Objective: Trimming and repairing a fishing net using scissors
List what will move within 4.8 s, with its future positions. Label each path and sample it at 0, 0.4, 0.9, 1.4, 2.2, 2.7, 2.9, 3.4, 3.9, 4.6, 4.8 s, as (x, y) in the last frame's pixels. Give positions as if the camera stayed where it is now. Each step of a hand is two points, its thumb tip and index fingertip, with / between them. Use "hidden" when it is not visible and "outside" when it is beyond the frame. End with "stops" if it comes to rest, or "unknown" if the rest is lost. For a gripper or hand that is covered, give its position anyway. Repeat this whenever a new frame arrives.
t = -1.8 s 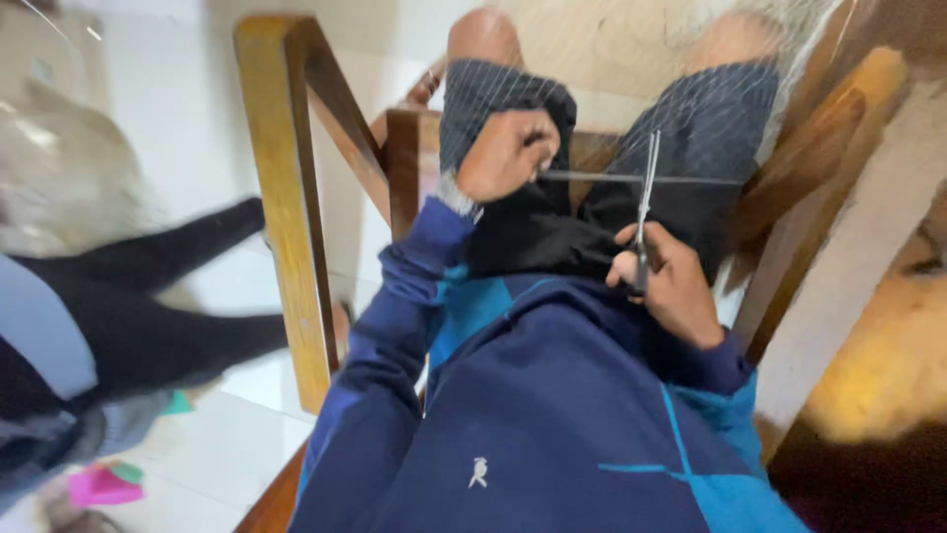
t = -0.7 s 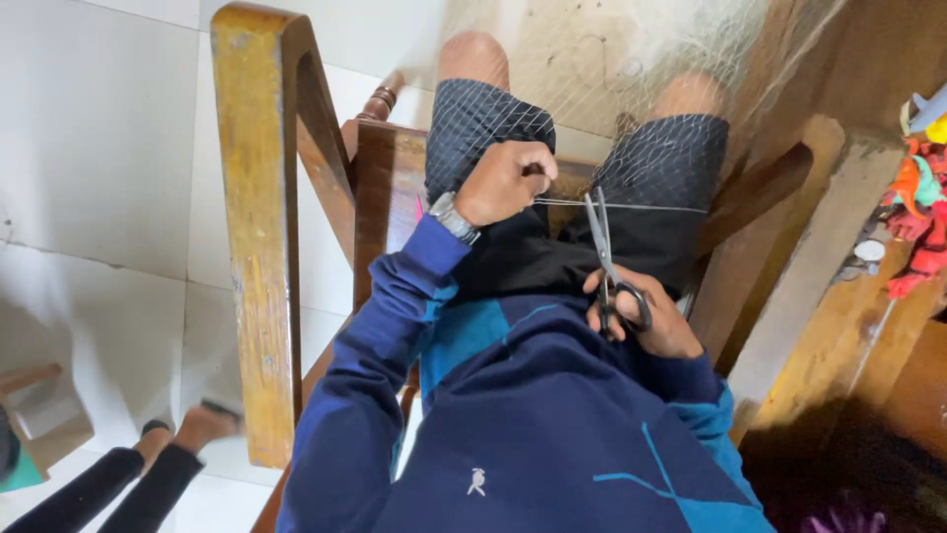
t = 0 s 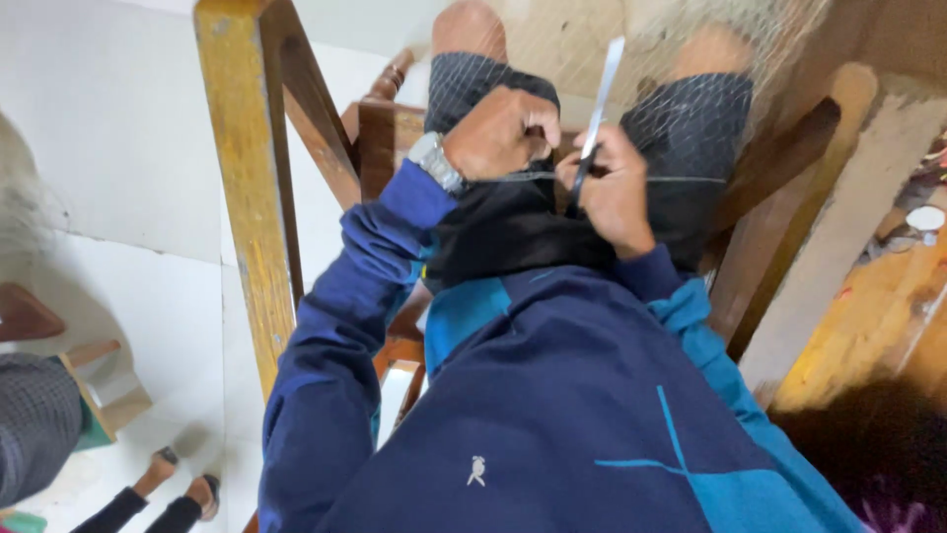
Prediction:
black-handled metal scissors: (595, 126) (611, 125) (631, 131) (606, 231) (596, 120) (594, 121) (608, 131) (628, 126) (627, 124) (609, 114) (613, 117)
left hand: (535, 146)/(552, 152) (538, 131)/(552, 141) (556, 134)/(561, 135) (544, 134)/(559, 142) (551, 134)/(556, 148) (528, 141)/(538, 155) (545, 145)/(559, 153) (572, 182)/(599, 131) (556, 155)/(560, 165) (546, 155)/(552, 159) (546, 154)/(550, 158)
right hand: (562, 168)/(578, 148) (565, 176)/(587, 152) (580, 180)/(604, 156) (601, 283)/(604, 261) (560, 172)/(571, 146) (562, 172)/(575, 145) (569, 175)/(589, 150) (578, 170)/(603, 147) (577, 171)/(601, 149) (574, 163)/(589, 134) (579, 166)/(593, 135)

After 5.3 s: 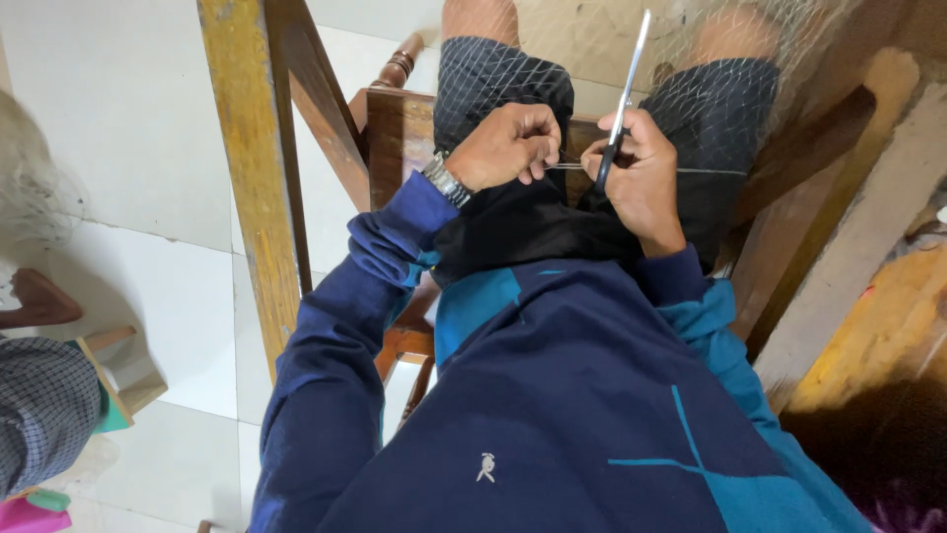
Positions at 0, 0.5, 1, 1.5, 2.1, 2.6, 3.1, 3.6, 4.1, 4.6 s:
black-handled metal scissors: (623, 102) (614, 95) (623, 219) (587, 212) (581, 201) (575, 199) (647, 105) (633, 100) (640, 100) (651, 99)
left hand: (552, 144)/(556, 148) (565, 147)/(573, 151) (566, 134)/(562, 145) (570, 137)/(562, 150) (568, 140)/(563, 149) (567, 140)/(569, 142) (567, 139)/(577, 149) (572, 133)/(581, 145) (558, 131)/(590, 101) (550, 127)/(573, 117)
right hand: (584, 158)/(600, 125) (584, 148)/(593, 116) (651, 264)/(594, 246) (606, 243)/(566, 244) (603, 218)/(554, 222) (573, 225)/(551, 219) (585, 164)/(614, 130) (572, 156)/(587, 115) (576, 152)/(600, 117) (584, 149)/(611, 115)

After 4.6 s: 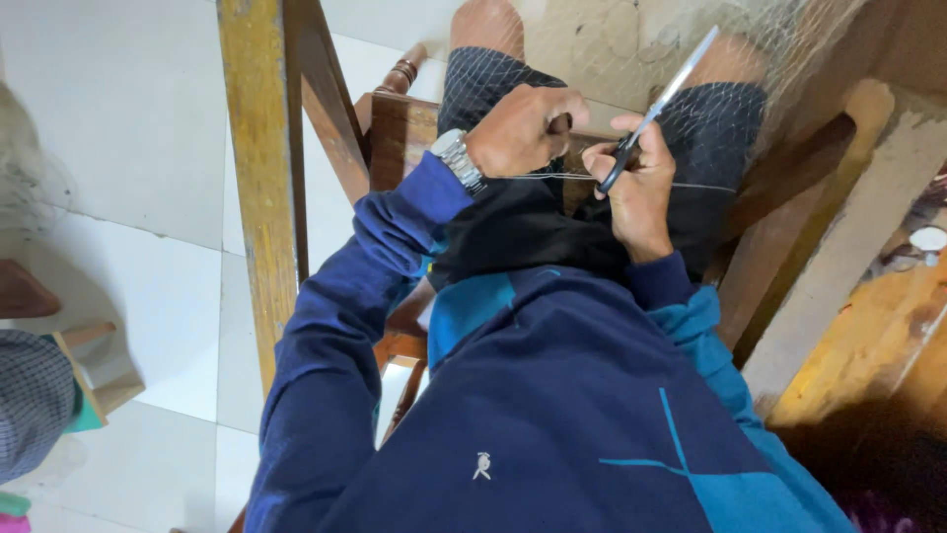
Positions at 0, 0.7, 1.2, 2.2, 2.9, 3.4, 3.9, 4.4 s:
black-handled metal scissors: (653, 113) (627, 85) (618, 90) (610, 85) (652, 160) (632, 233) (626, 204) (670, 169)
translucent nylon fishing net: (624, 89) (653, 84) (663, 83) (655, 81) (642, 97) stops
left hand: (555, 135)/(578, 127) (568, 143)/(574, 140) (578, 146)/(595, 114) (572, 146)/(574, 153) (563, 135)/(568, 146) (564, 129)/(573, 142) (571, 129)/(573, 142) (578, 129)/(571, 144)
right hand: (587, 157)/(614, 126) (593, 147)/(602, 115) (600, 144)/(603, 119) (594, 141)/(595, 106) (620, 207)/(623, 188) (653, 267)/(598, 257) (607, 248)/(601, 231) (604, 214)/(626, 191)

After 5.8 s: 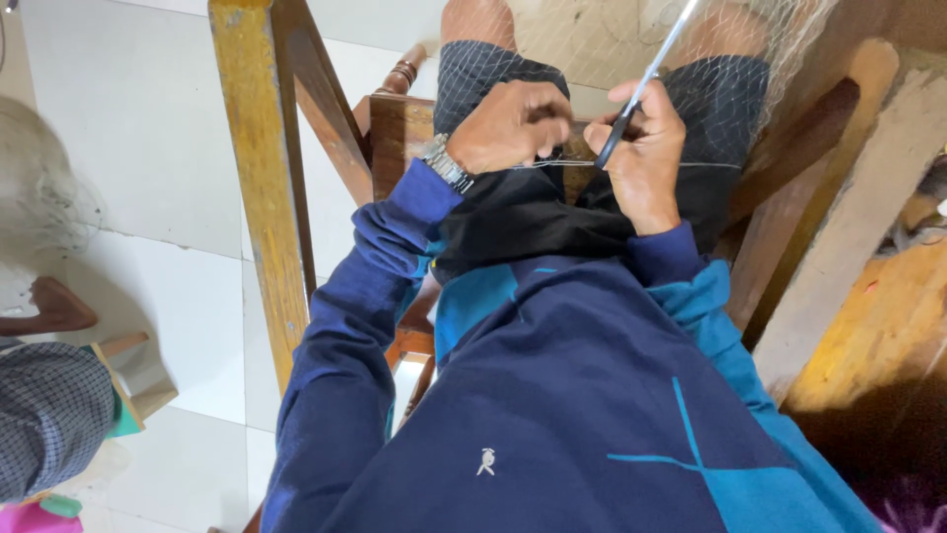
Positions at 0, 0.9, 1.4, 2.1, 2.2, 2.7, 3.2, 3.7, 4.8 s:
black-handled metal scissors: (645, 81) (644, 81) (612, 202) (586, 189) (586, 189) (649, 135) (615, 95) (622, 89) (605, 66)
left hand: (561, 129)/(566, 132) (565, 137)/(565, 145) (566, 140)/(569, 151) (582, 147)/(586, 145) (580, 145)/(585, 145) (569, 128)/(562, 146) (571, 125)/(574, 141) (570, 112)/(569, 133) (550, 112)/(565, 115)
right hand: (588, 130)/(611, 100) (589, 134)/(612, 105) (588, 252)/(599, 241) (564, 232)/(575, 225) (562, 237)/(575, 227) (596, 188)/(614, 161) (570, 145)/(588, 98) (568, 139)/(588, 101) (571, 124)/(580, 92)

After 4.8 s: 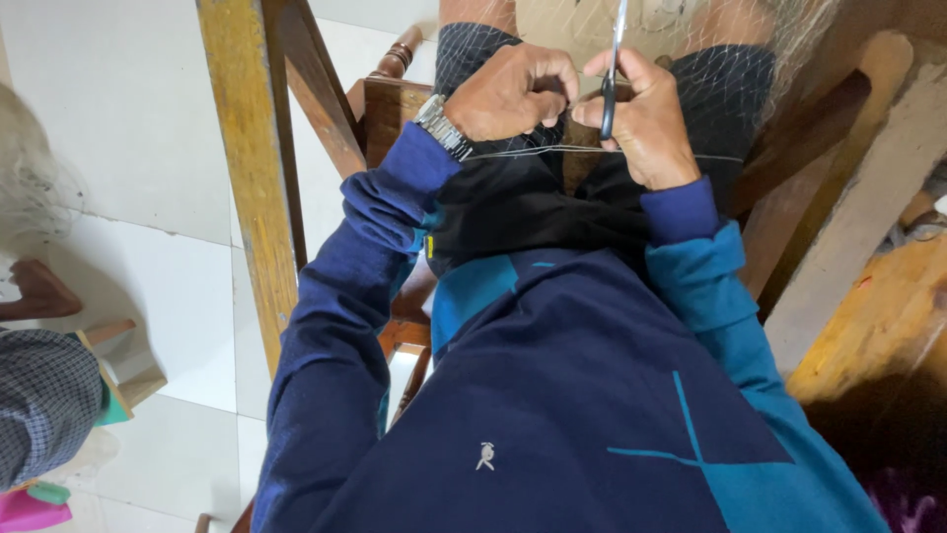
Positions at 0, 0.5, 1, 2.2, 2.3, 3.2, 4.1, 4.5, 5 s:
black-handled metal scissors: (614, 53) (656, 72) (658, 86) (595, 49) (619, 46) (599, 57) (582, 56) (790, 75) (777, 73)
translucent nylon fishing net: (621, 59) (618, 69) (611, 66) (643, 46) (645, 45) (643, 47) (645, 43) (650, 71) (634, 64)
left hand: (555, 100)/(571, 104) (562, 74)/(588, 76) (480, 61)/(482, 63) (555, 123)/(554, 132) (549, 123)/(548, 134) (556, 117)/(555, 126) (548, 116)/(543, 130) (540, 124)/(537, 138) (570, 154)/(575, 152)
right hand: (576, 113)/(587, 80) (595, 127)/(619, 96) (601, 139)/(623, 108) (586, 106)/(582, 75) (601, 107)/(602, 67) (592, 113)/(589, 85) (592, 104)/(582, 80) (706, 110)/(747, 85) (686, 123)/(722, 94)

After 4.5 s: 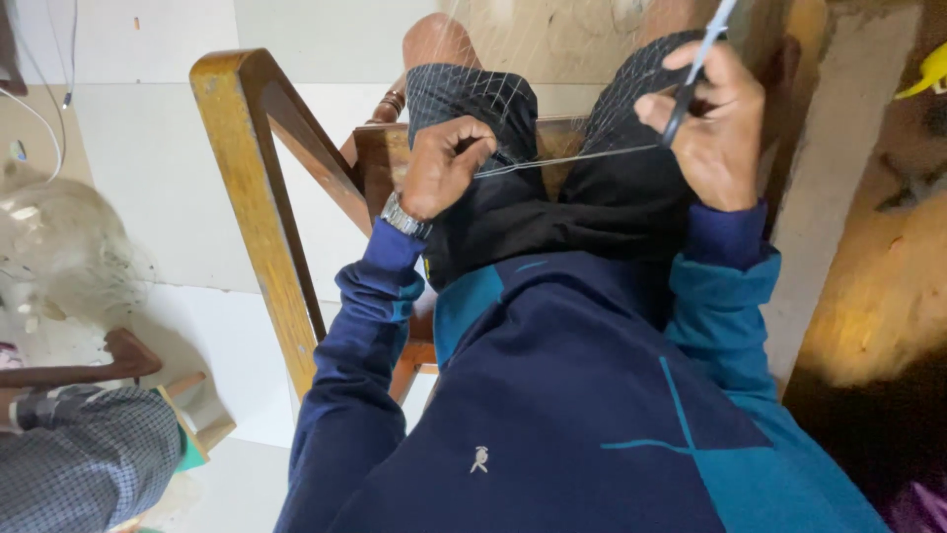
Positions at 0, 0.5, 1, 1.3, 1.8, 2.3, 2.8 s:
black-handled metal scissors: (704, 52) (698, 52) (650, 93) (564, 131) (597, 111) (599, 99) (582, 90)
translucent nylon fishing net: (577, 74) (566, 70) (541, 66) (536, 63) (535, 71) stops
left hand: (492, 139)/(492, 152) (528, 161)/(532, 159) (509, 165)/(513, 166) (504, 160)/(510, 164) (488, 150)/(486, 141) (426, 159)/(426, 153) (442, 157)/(440, 153)
right hand: (636, 99)/(666, 69) (626, 114)/(653, 81) (586, 151)/(606, 116) (516, 178)/(533, 149) (544, 159)/(561, 135) (550, 151)/(565, 122) (544, 144)/(555, 115)

